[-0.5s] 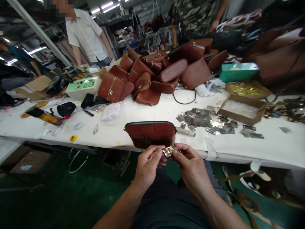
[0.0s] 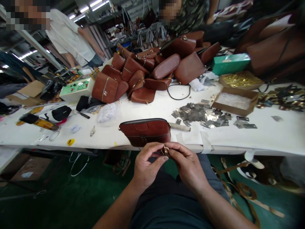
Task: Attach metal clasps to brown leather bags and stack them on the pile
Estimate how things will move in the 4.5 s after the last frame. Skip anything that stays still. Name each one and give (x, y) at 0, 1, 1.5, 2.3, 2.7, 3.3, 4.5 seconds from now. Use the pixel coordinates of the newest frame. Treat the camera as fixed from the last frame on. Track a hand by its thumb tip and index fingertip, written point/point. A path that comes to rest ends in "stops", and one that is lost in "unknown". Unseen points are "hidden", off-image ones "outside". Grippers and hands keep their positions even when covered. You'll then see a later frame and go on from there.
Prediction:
gold metal clasp: (165, 151) (163, 150) (159, 152) (168, 155) (162, 153) (156, 148) (144, 131)
left hand: (166, 158)/(165, 146) (160, 158)/(159, 145) (155, 154)/(154, 150) (159, 161)/(157, 146) (160, 163)/(161, 155) (139, 145)/(135, 134) (133, 131)/(141, 126)
right hand: (168, 150)/(166, 145) (166, 157)/(165, 148) (164, 160)/(162, 153) (168, 158)/(170, 160) (163, 158)/(165, 159) (156, 151)/(156, 152) (144, 133)/(144, 134)

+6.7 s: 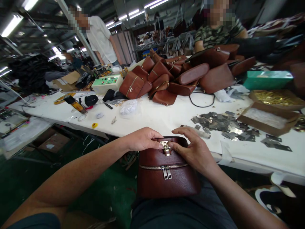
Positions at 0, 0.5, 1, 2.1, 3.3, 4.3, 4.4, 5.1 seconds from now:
brown leather zip bag: (167, 170) (160, 168) (161, 168) (161, 168) (177, 163) (173, 155) stops
left hand: (164, 149)/(168, 148) (165, 155)/(169, 153) (163, 156)/(170, 152) (162, 156)/(172, 150) (186, 187)/(196, 182) (184, 179)/(191, 155) (182, 182)/(190, 155) (175, 179)/(189, 155)
right hand: (171, 142)/(173, 135) (166, 150)/(168, 154) (166, 152)/(168, 158) (166, 151)/(168, 161) (192, 163)/(195, 168) (196, 152)/(196, 156) (197, 154)/(195, 156) (235, 134)/(238, 134)

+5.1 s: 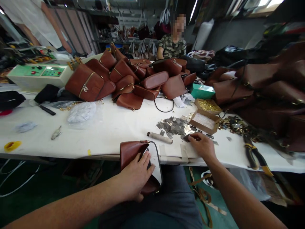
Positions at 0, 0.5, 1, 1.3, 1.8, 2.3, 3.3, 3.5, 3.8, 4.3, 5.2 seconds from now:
brown leather zip bag: (139, 167) (139, 166) (139, 166) (139, 165) (140, 165) (140, 164) (139, 165) (138, 165) (139, 164) (141, 190) (165, 178)
small metal backing plate: (187, 137) (155, 163) (154, 162) (155, 162) (154, 161) (154, 161) (152, 163) (152, 165) (153, 163) (154, 166) (149, 166)
tape-wrapped metal hand tool: (160, 137) (160, 137) (160, 137) (160, 137) (160, 137) (163, 137) (171, 157) (169, 156) (166, 156) (170, 171) (160, 133)
left hand: (142, 198)/(155, 165) (141, 197)/(152, 160) (141, 196)/(154, 161) (141, 196)/(154, 161) (141, 196)/(154, 161) (141, 195)/(153, 161) (141, 193)/(150, 162) (141, 193)/(150, 160) (141, 193)/(150, 160) (156, 188)/(148, 171) (157, 182)/(152, 172)
right hand: (189, 136)/(191, 136) (155, 159)/(154, 161) (156, 158)/(154, 159) (156, 158)/(153, 158) (158, 150)/(156, 145) (160, 130)/(157, 126) (157, 151)/(159, 159) unknown

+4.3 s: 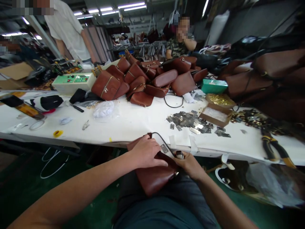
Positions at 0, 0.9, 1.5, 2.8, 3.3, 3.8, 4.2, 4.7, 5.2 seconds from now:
brown leather zip bag: (153, 167) (175, 160) (172, 160) (176, 161) (163, 158) (171, 166) (171, 165) (165, 165) (159, 164)
small metal backing plate: (164, 148) (160, 151) hidden hidden (159, 144) (170, 154) (170, 152) (167, 152) (163, 151)
tape-wrapped metal hand tool: (179, 156) (169, 121) (172, 137) (168, 140) (165, 123) (168, 126) stops
long white and tan tape strip: (225, 164) (225, 164) (225, 164) (225, 164) (225, 164) (227, 164) (227, 170) (223, 169) (214, 169)
left hand: (167, 164)/(160, 153) (168, 163)/(163, 157) (168, 154)/(163, 151) (171, 159)/(161, 153) (158, 157)/(154, 148) (163, 168)/(162, 157) (164, 167)/(164, 156) (166, 167)/(163, 152) (164, 158)/(166, 144)
right hand: (170, 157)/(171, 158) (156, 125)/(162, 129) (175, 121)/(173, 130) (159, 131)/(162, 139) (165, 120)/(167, 116) (231, 157)/(228, 160) (228, 158)/(225, 162) (180, 154)/(184, 161) (168, 153)/(173, 158)

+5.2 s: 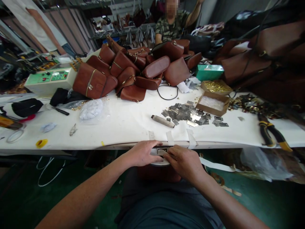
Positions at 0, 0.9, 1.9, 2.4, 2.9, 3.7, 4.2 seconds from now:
brown leather zip bag: (157, 167) (164, 172) hidden hidden hidden hidden hidden
long white and tan tape strip: (215, 165) (216, 163) hidden outside (261, 139) (218, 146) (229, 163)
left hand: (162, 160)/(163, 143) (165, 155)/(164, 156) unknown

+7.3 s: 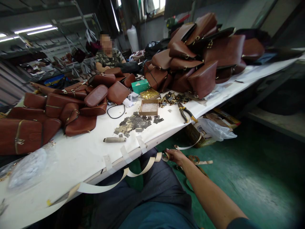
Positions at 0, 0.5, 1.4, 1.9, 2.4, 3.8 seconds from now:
long white and tan tape strip: hidden (169, 77) outside (274, 118) (250, 114) (157, 157)

